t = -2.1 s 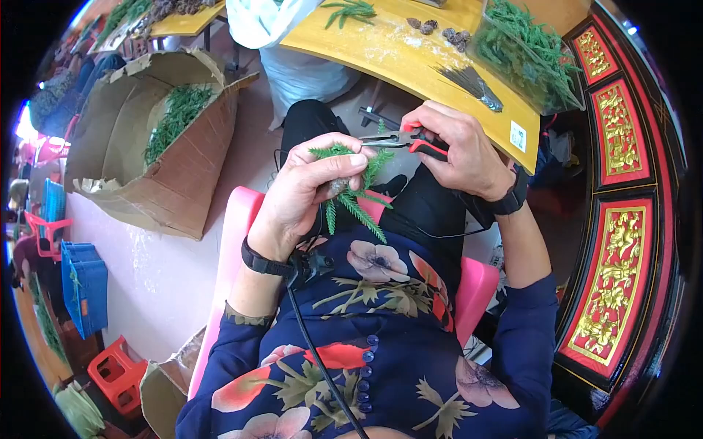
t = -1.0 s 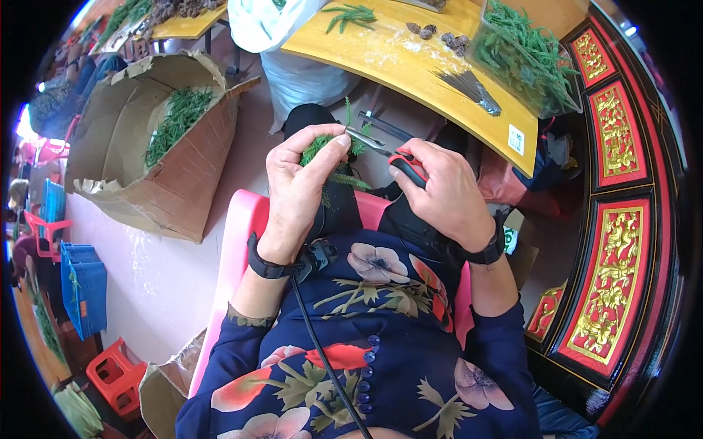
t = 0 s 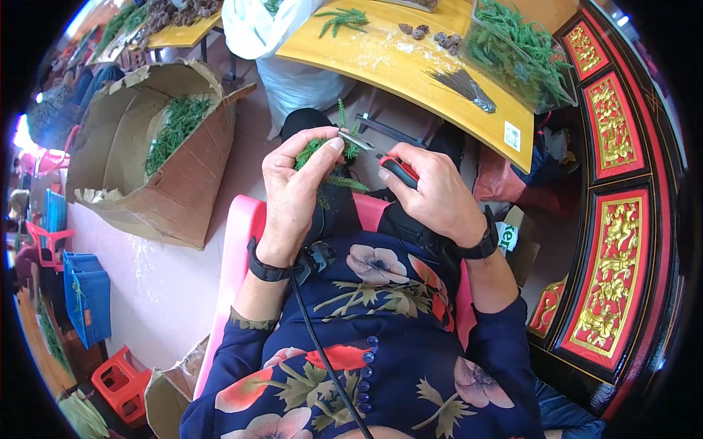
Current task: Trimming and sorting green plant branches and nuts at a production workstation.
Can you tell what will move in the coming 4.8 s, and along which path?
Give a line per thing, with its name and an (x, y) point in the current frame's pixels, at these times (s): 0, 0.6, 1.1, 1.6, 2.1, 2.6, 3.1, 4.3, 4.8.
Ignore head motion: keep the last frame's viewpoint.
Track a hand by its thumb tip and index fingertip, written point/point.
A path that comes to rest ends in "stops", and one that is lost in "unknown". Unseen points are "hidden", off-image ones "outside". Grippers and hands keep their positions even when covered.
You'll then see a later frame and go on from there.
red-and-black needle-nose pliers: (382, 157) (377, 148) (358, 121) (368, 129) (373, 144) (376, 153) (379, 157) (386, 158) (394, 164)
green sprig ornament with pine cone: (327, 159) (326, 157) (324, 156) (312, 141) (322, 144) (327, 147) (331, 150) (343, 152) (336, 160)
left hand: (336, 144)/(341, 130) (334, 139)/(338, 129) (323, 139)/(328, 130) (327, 138)/(322, 119) (333, 147)/(329, 126) (338, 151)/(336, 130) (340, 151)/(342, 133) (348, 167)/(353, 132) (332, 172)/(339, 128)
right hand: (388, 177)/(396, 165) (385, 167)/(396, 159) (395, 115)/(397, 110) (376, 150)/(387, 145) (376, 166)/(381, 154) (379, 172)/(385, 166) (382, 179)/(391, 170) (399, 177)/(406, 168) (406, 189)/(420, 176)

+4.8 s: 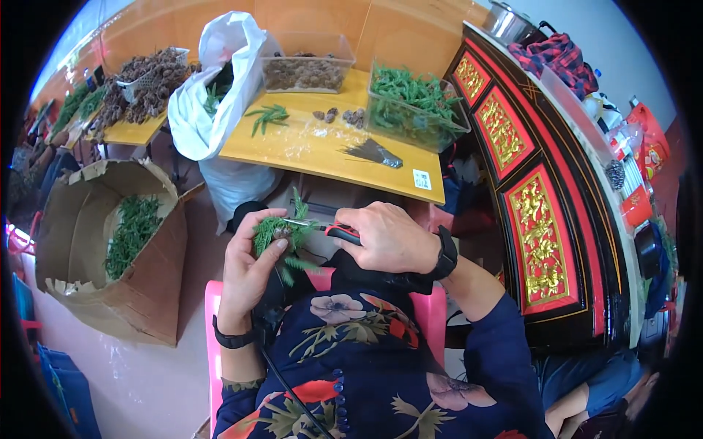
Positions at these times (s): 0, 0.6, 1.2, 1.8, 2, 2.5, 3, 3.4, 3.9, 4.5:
red-and-black needle-nose pliers: (327, 228) (441, 95) (419, 163) stops
green sprig ornament with pine cone: (286, 235) (413, 66) hidden hidden hidden hidden hidden hidden hidden hidden
left hand: (284, 244)/(283, 210) (275, 235)/(267, 204) (259, 241)/(255, 216) (278, 222)/(276, 207) (236, 157)/(248, 162) (257, 281)/(254, 276) (243, 300)/(240, 298) (238, 323)/(235, 317) (239, 318)/(236, 314) (238, 306)/(234, 303)
right hand: (341, 244)/(349, 233) (422, 99)/(427, 111) (412, 171)/(427, 171) (409, 172)/(424, 160) (411, 185)/(422, 174) (404, 275)/(409, 270) (419, 299)/(423, 301) (428, 311)/(430, 313) (427, 314)/(427, 313) (426, 276)/(429, 276)

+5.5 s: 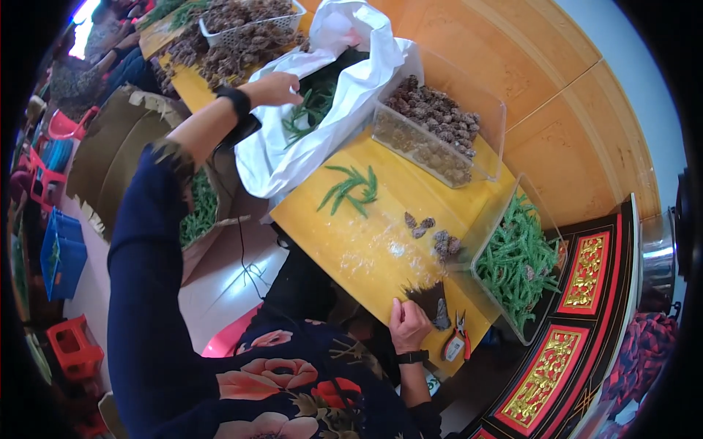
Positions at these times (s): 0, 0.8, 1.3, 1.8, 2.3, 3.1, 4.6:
handful of green sprigs: hidden hidden hidden hidden (298, 35) (393, 177) (391, 194)
left hand: (299, 102)/(294, 91) (351, 99)/(356, 94) (378, 101)/(382, 98) (352, 70)/(354, 70) (291, 27)/(299, 23) (377, 191)/(413, 143) (356, 116)/(358, 112)

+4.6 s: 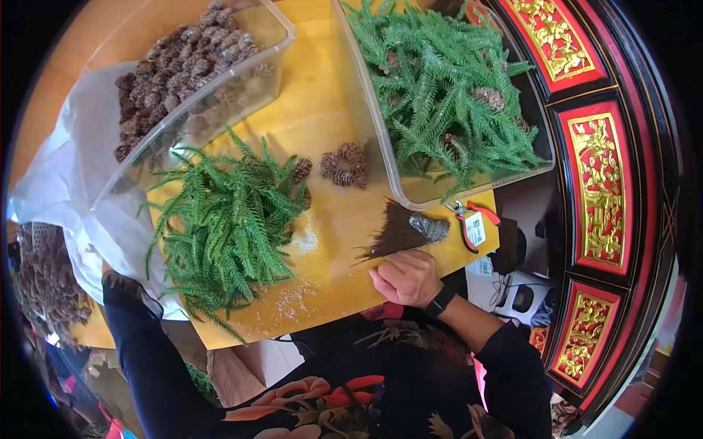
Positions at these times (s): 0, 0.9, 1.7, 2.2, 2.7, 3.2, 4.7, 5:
handful of green sprigs: hidden hidden (46, 238) hidden (256, 242) (302, 283) (323, 328) (323, 328)
left hand: (152, 156)/(150, 149) (193, 114)/(191, 108) (32, 242)/(35, 233) unknown
right hand: (375, 270)/(395, 278) (366, 277)/(373, 271) (366, 264)/(377, 264) (372, 258)/(382, 259) (363, 260)/(374, 259) (362, 263)/(370, 259) (399, 236)/(400, 237) (399, 237)/(400, 238)

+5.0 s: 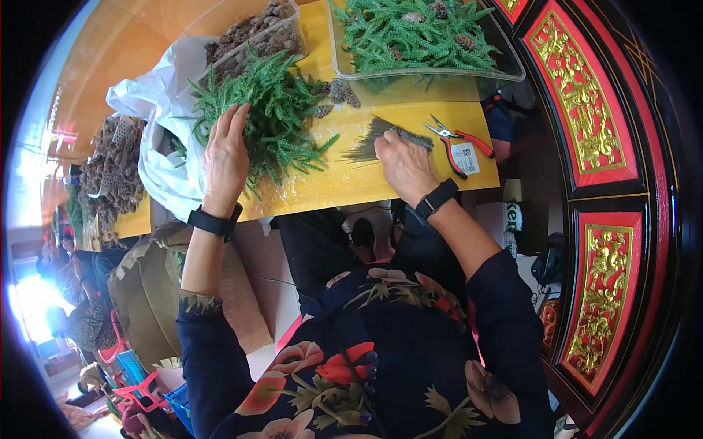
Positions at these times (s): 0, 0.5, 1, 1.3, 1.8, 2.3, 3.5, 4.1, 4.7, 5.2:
small brown pine cone: (323, 111) (325, 110) (328, 110) (330, 109) (322, 158) (329, 166) (323, 180) (322, 185) (311, 193) (321, 211)
thin brown wire: hidden hidden hidden (378, 159) (352, 166) (344, 185) (334, 188) (328, 193) (328, 187) (328, 195)
left hand: (231, 139)/(246, 105) (321, 132)/(330, 113) (324, 120)/(323, 112) (331, 116)/(335, 103) (306, 161)/(311, 145) (315, 175)/(319, 152) (305, 176)/(315, 162) (305, 181)/(317, 169) (288, 186)/(303, 177) (307, 198)/(316, 199)
right hand: (386, 152)/(388, 153) (388, 153)/(388, 155) (386, 144)/(385, 141) (394, 158)/(392, 153) (371, 174)/(367, 166) (355, 192)/(355, 186) (345, 200)/(348, 193) (339, 201)/(339, 197) (344, 184)/(345, 182) (346, 187)/(340, 176)

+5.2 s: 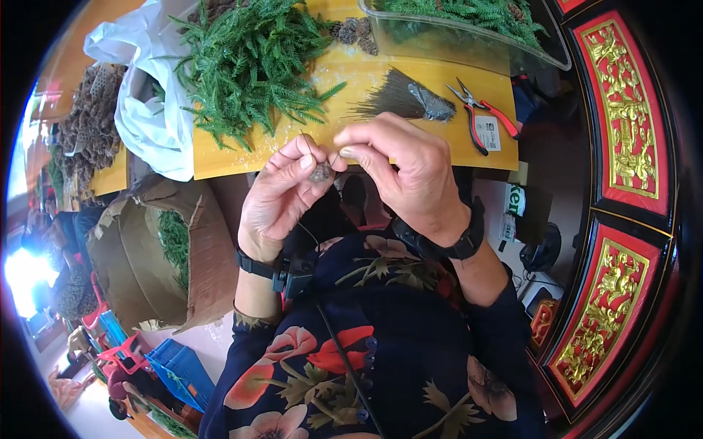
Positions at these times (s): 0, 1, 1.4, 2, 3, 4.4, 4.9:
small brown pine cone: (320, 171) (325, 156) (336, 162) (333, 176) (348, 175) (354, 148) (387, 146)
thin brown wire: (333, 154) (334, 136) hidden hidden hidden hidden hidden
left hand: (306, 156)/(317, 157) (323, 137)/(334, 151) (332, 145)/(341, 156) (337, 166)/(351, 173) (344, 161)/(363, 174) (359, 159)/(342, 142) (275, 91)/(264, 92)
right hand: (356, 147)/(351, 132) (338, 131)/(342, 136) (356, 143)/(358, 140) (358, 164)/(350, 157) (373, 157)/(354, 151) (367, 138)/(361, 136) (405, 136)/(402, 135)

